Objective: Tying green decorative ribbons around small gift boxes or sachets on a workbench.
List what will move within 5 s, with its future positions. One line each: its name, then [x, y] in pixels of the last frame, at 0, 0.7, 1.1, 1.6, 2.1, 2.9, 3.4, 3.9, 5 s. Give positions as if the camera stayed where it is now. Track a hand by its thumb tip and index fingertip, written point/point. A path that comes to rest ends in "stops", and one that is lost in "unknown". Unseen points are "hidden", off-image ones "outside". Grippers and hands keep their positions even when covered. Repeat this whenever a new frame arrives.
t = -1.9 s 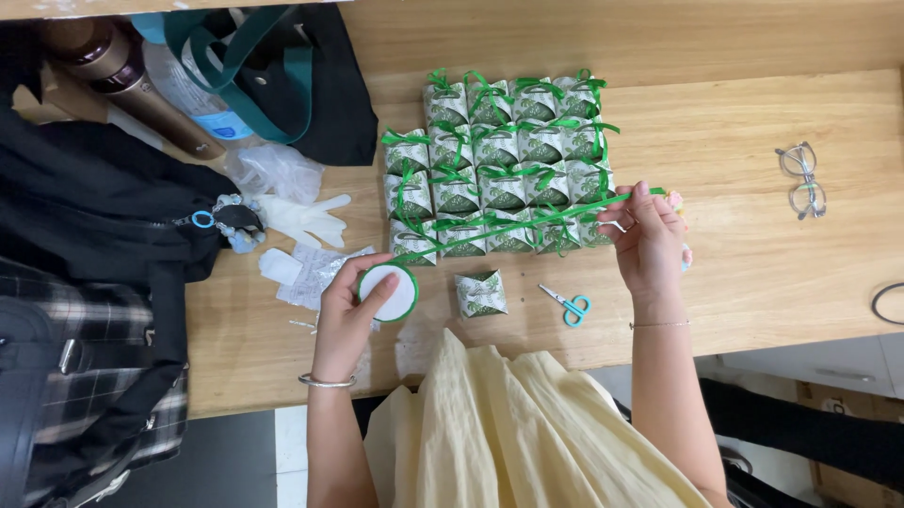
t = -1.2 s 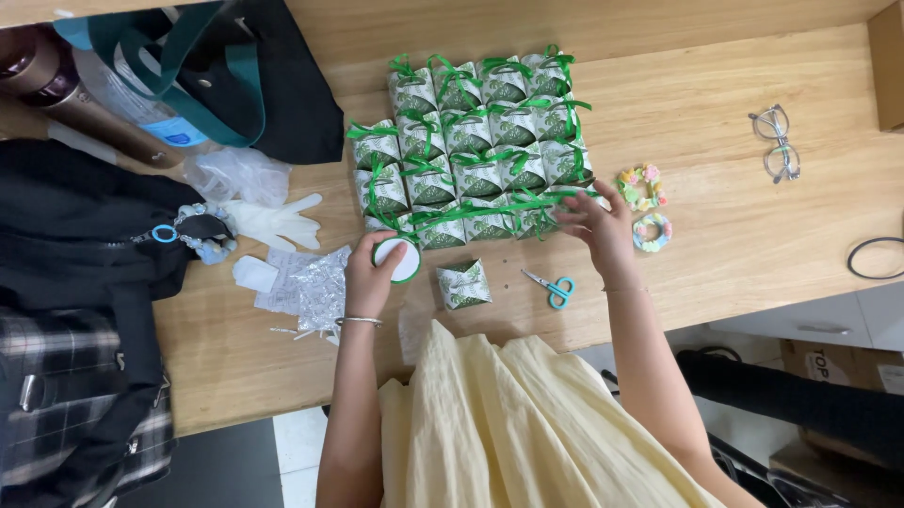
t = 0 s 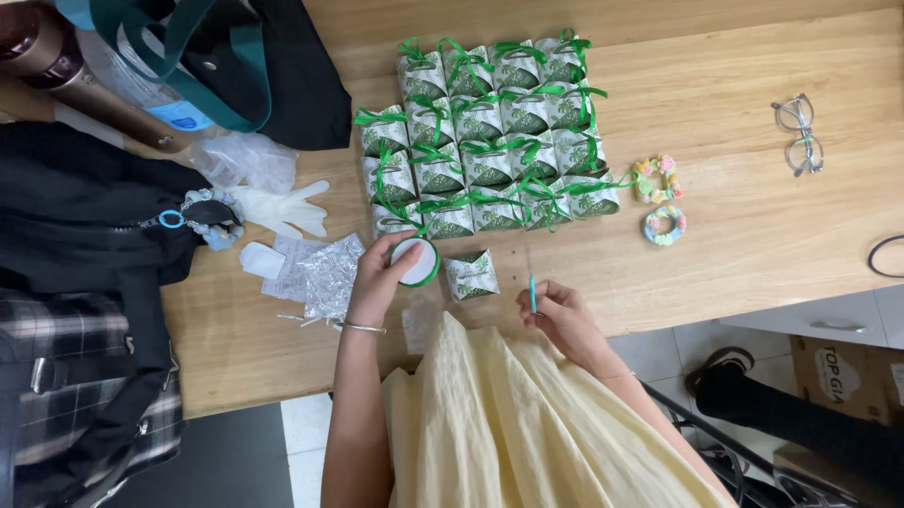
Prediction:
green ribbon spool: [415, 262] [399, 278] [398, 280] [349, 273] [334, 269] [310, 261] stops
length of green ribbon: [494, 199] [480, 201] [480, 200] [477, 199] [477, 199] [464, 306] [498, 332] [485, 310] [471, 326]
small teal scissors: [533, 288] [440, 275] [441, 275] [453, 285] [570, 282] stops
left hand: [417, 250]/[417, 235] [397, 263]/[408, 249] [397, 266]/[407, 251] [346, 261]/[350, 248] [339, 233]/[304, 211] [498, 320]/[492, 316] [490, 315]/[489, 309] [458, 297]/[471, 302] [490, 335]/[496, 339]
right hand: [531, 298]/[526, 300] [435, 292]/[450, 285] [437, 288]/[454, 286] [453, 302]/[468, 301] [572, 294]/[586, 284] [487, 304]/[486, 268] [473, 303]/[464, 286] [530, 281]/[518, 274] [500, 327]/[495, 325]

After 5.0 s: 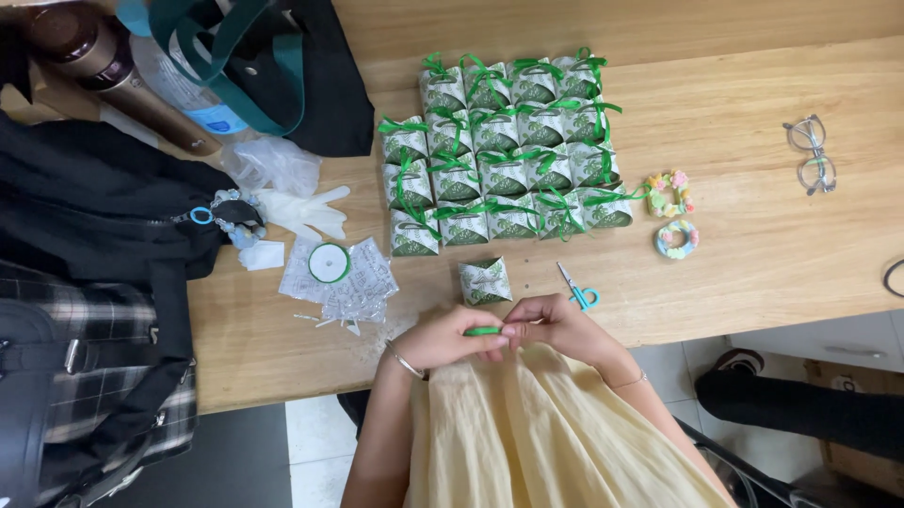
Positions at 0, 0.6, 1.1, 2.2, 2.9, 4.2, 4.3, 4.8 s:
length of green ribbon: [484, 332] [531, 291] [519, 300] [511, 292] [489, 270] [495, 279] [491, 277] [505, 275]
left hand: [503, 342]/[508, 347] [479, 283]/[472, 277] [473, 285]/[468, 279] [473, 280]/[473, 271] [476, 277]/[475, 264] [446, 272]/[433, 259] [442, 270]/[434, 258] [460, 266]/[455, 254]
right hand: [513, 334]/[508, 332] [541, 275]/[541, 279] [513, 281]/[521, 281] [503, 265]/[501, 256] [490, 278]/[484, 276] [527, 285]/[520, 281] [533, 284]/[526, 280] [539, 279]/[521, 268]

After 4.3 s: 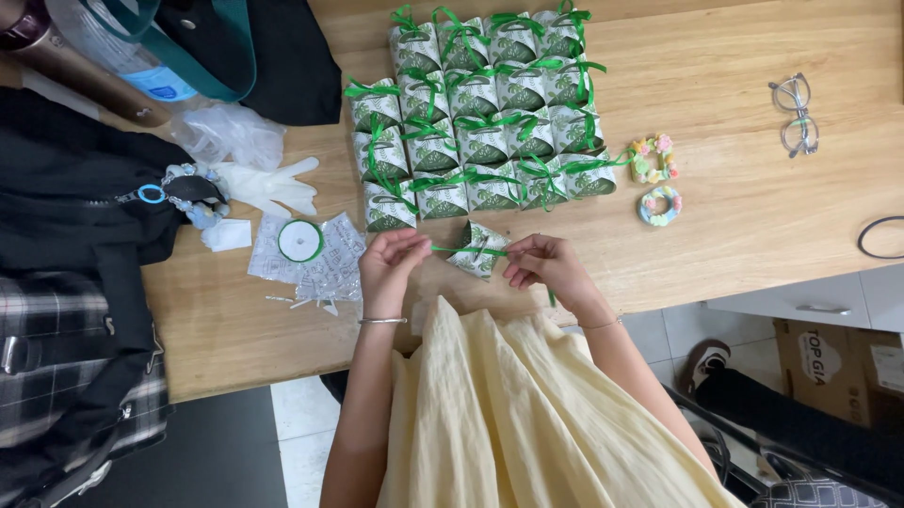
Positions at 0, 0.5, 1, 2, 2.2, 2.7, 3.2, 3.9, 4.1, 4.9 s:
length of green ribbon: [473, 251] [486, 248] [480, 237] [447, 247] [454, 250] [449, 249] [448, 254] [451, 270] stops
green and white gift box: [477, 250] [473, 248] [469, 249] [452, 267] [454, 264] [443, 265] [446, 260] [455, 271] [458, 267] [453, 281]
left hand: [422, 245]/[413, 233] [441, 240]/[435, 228] [460, 250]/[448, 227] [457, 254]/[448, 225] [450, 244]/[448, 230] [442, 244]/[434, 246] [447, 265]/[435, 264] [445, 268]/[445, 256] stops
right hand: [516, 257]/[508, 253] [522, 252]/[503, 241] [502, 228]/[497, 226] [461, 233]/[456, 251] [457, 231]/[454, 253] [457, 256]/[450, 222] [454, 265]/[453, 261] [466, 280]/[452, 274] [472, 285]/[454, 272] [458, 267]/[454, 261]

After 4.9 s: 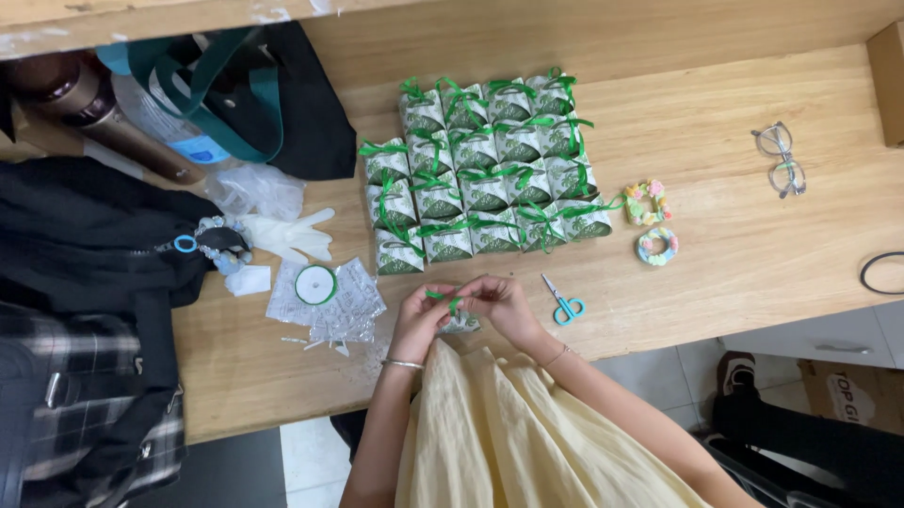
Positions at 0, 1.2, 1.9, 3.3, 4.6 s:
length of green ribbon: [451, 302] [461, 290] [463, 309] [469, 282] [458, 276]
green and white gift box: [458, 316] [449, 298] [459, 313] [469, 286] [464, 289]
left hand: [450, 298]/[451, 292] [426, 305]/[412, 278] [447, 317]/[439, 314] [462, 279]/[463, 273] [456, 277]/[453, 273]
right hand: [462, 302]/[458, 296] [507, 278]/[515, 247] [482, 302]/[480, 309] [485, 269]/[476, 263] [466, 278]/[460, 265]

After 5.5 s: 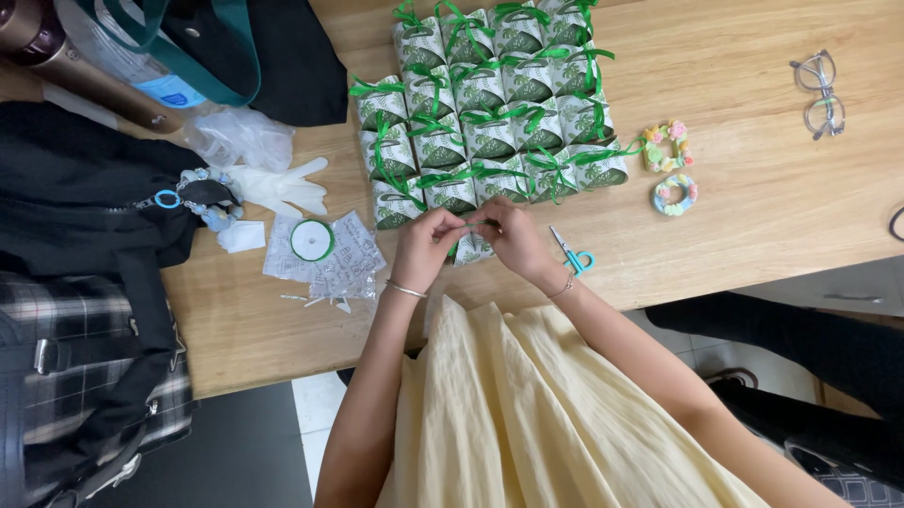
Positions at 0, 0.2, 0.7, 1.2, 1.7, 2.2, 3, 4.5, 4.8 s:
left hand: [466, 228]/[459, 225] [466, 227]/[460, 224] [459, 222]/[451, 217] [454, 230]/[449, 226] [449, 232]/[443, 224] [449, 232]/[437, 226] [471, 268]/[458, 255] [458, 299]/[456, 292] [457, 301]/[456, 296]
right hand: [475, 231]/[469, 223] [476, 227]/[476, 221] [477, 229]/[483, 203] [477, 240]/[472, 236] [492, 228]/[496, 221] [500, 229]/[503, 227] [519, 261]/[514, 249] [552, 252]/[566, 230] [564, 284]/[575, 263]

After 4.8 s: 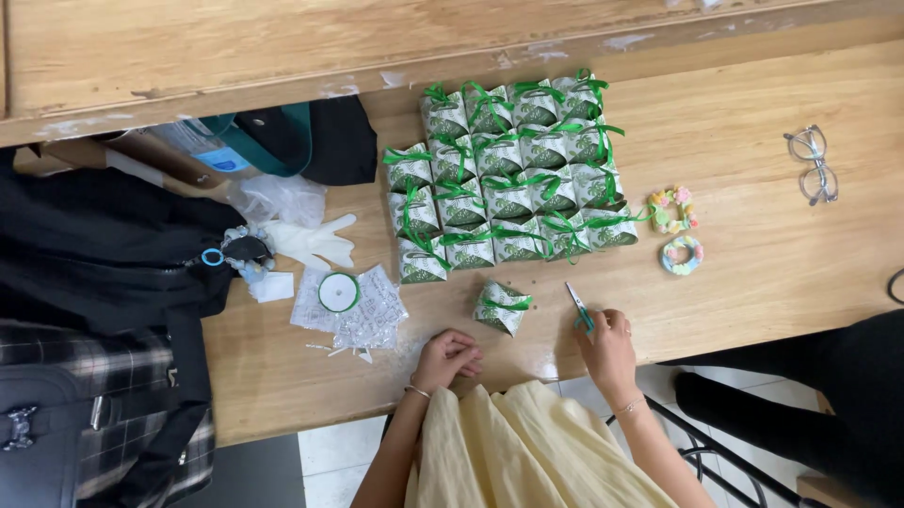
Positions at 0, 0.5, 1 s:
small teal scissors: [582, 310] [598, 304] [632, 269]
right hand: [577, 335]/[588, 314] [587, 320]/[608, 306] [616, 282]/[644, 266]

